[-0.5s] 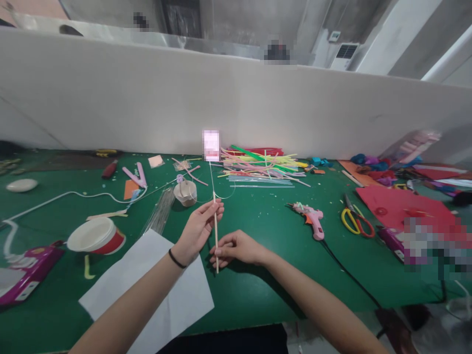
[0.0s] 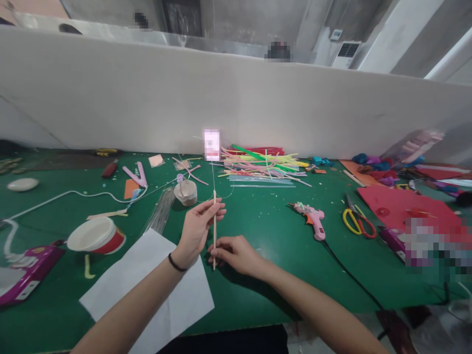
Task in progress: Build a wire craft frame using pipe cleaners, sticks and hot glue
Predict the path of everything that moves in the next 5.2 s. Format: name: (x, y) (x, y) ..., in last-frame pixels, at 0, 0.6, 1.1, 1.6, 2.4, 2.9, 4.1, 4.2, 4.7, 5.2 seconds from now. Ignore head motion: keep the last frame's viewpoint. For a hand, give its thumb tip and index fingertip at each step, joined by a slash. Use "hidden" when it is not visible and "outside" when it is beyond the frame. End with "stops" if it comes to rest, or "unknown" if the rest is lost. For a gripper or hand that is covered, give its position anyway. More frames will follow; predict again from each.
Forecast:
left hand: (221, 206)/(220, 201) (213, 202)/(217, 198) (210, 200)/(215, 199) (219, 204)/(219, 195) (213, 201)/(213, 195) (214, 203)/(214, 196) (216, 204)/(213, 198) stops
right hand: (211, 253)/(207, 256) (210, 252)/(203, 254) (210, 252)/(203, 253) (210, 256)/(203, 244) (210, 254)/(202, 249) (210, 255)/(203, 247) (215, 246)/(213, 244) (214, 248)/(211, 248) (218, 241)/(210, 251) (216, 244)/(206, 253)

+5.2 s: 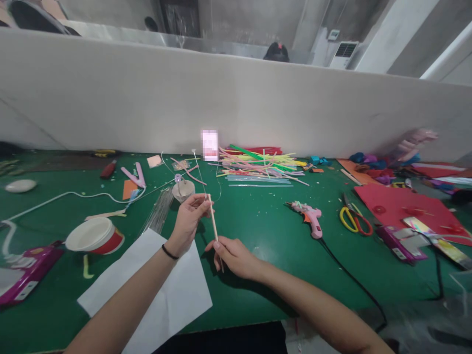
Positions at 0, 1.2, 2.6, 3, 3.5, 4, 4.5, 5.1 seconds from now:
wooden stick: (216, 233) (218, 231) (223, 226) (224, 226) (221, 230) (218, 233) (217, 235) (217, 236)
thin curved wire frame: (204, 194) (214, 198) (231, 201) (229, 200) (225, 197) (222, 197) stops
left hand: (212, 202)/(209, 198) (219, 208)/(219, 205) (227, 214)/(230, 212) (229, 216)/(228, 204) (227, 213)/(225, 202) (224, 210)/(222, 199) (222, 208)/(220, 198) (221, 208)/(220, 198)
right hand: (214, 243)/(204, 252) (214, 242)/(211, 255) (219, 235)/(213, 248) (219, 234)/(212, 247) (217, 239)/(207, 250) (215, 241)/(204, 254) (212, 244)/(202, 258) (212, 246)/(203, 261)

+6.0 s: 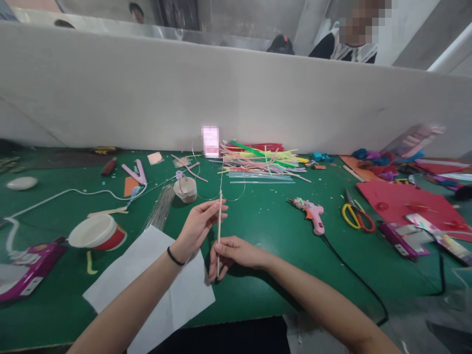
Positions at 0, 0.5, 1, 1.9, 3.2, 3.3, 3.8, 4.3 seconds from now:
wooden stick: (219, 234) (216, 231) (213, 228) (260, 234) (195, 218) (195, 221) (210, 222) (230, 224)
thin curved wire frame: (221, 193) (217, 192) (209, 189) (225, 207) (235, 211) stops
left hand: (222, 204)/(225, 202) (218, 201)/(219, 199) (211, 198)/(213, 194) (225, 204)/(230, 210) (226, 215)/(222, 222) (224, 218)/(224, 223) (232, 224)/(225, 240) (229, 223)/(220, 241)
right hand: (215, 245)/(213, 262) (212, 253)/(203, 266) (209, 257)/(203, 267) (263, 257)/(260, 272) (230, 214)/(235, 220) (226, 214)/(232, 220) (229, 207)/(227, 235) (229, 204)/(228, 239)

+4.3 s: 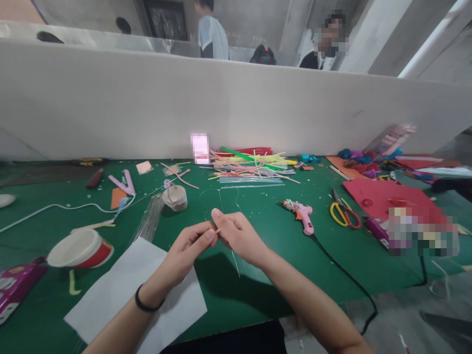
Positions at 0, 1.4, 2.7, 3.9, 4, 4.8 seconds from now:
wooden stick: (217, 231) (195, 234) (227, 236) (233, 244) stops
left hand: (216, 231)/(208, 249) (220, 217)/(221, 227) (237, 245)/(244, 249) (236, 266)/(240, 263) stops
right hand: (214, 211)/(215, 247) (221, 210)/(227, 226) (224, 219)/(228, 211) (226, 214)/(225, 212) (225, 215)/(225, 212) (224, 219)/(224, 214)

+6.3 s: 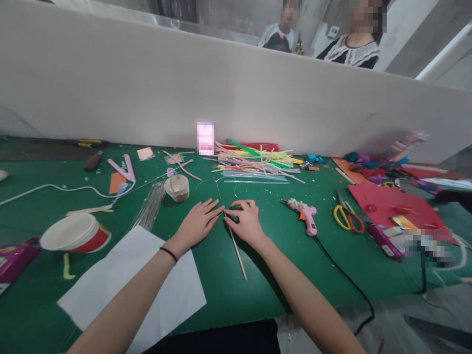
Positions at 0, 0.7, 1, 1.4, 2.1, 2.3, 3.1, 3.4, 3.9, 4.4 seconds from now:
left hand: (218, 219)/(225, 209) (219, 221)/(226, 209) (222, 228)/(228, 214) (221, 226)/(228, 215) unknown
right hand: (226, 218)/(224, 214) (225, 218)/(223, 215) (224, 218)/(226, 216) (225, 218)/(226, 217) (242, 271)/(242, 258) (248, 273)/(249, 278) (245, 271)/(246, 270) (246, 267)/(246, 268) (302, 224)/(303, 222) unknown

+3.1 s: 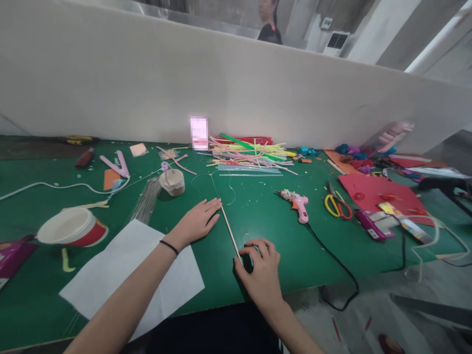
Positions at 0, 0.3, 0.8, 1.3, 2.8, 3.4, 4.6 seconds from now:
red and yellow scissors: (336, 202) (336, 202) (336, 202) hidden (282, 231) (283, 234) (238, 215)
right hand: (240, 258)/(241, 257) (241, 254)/(241, 255) (293, 212)/(295, 211) unknown

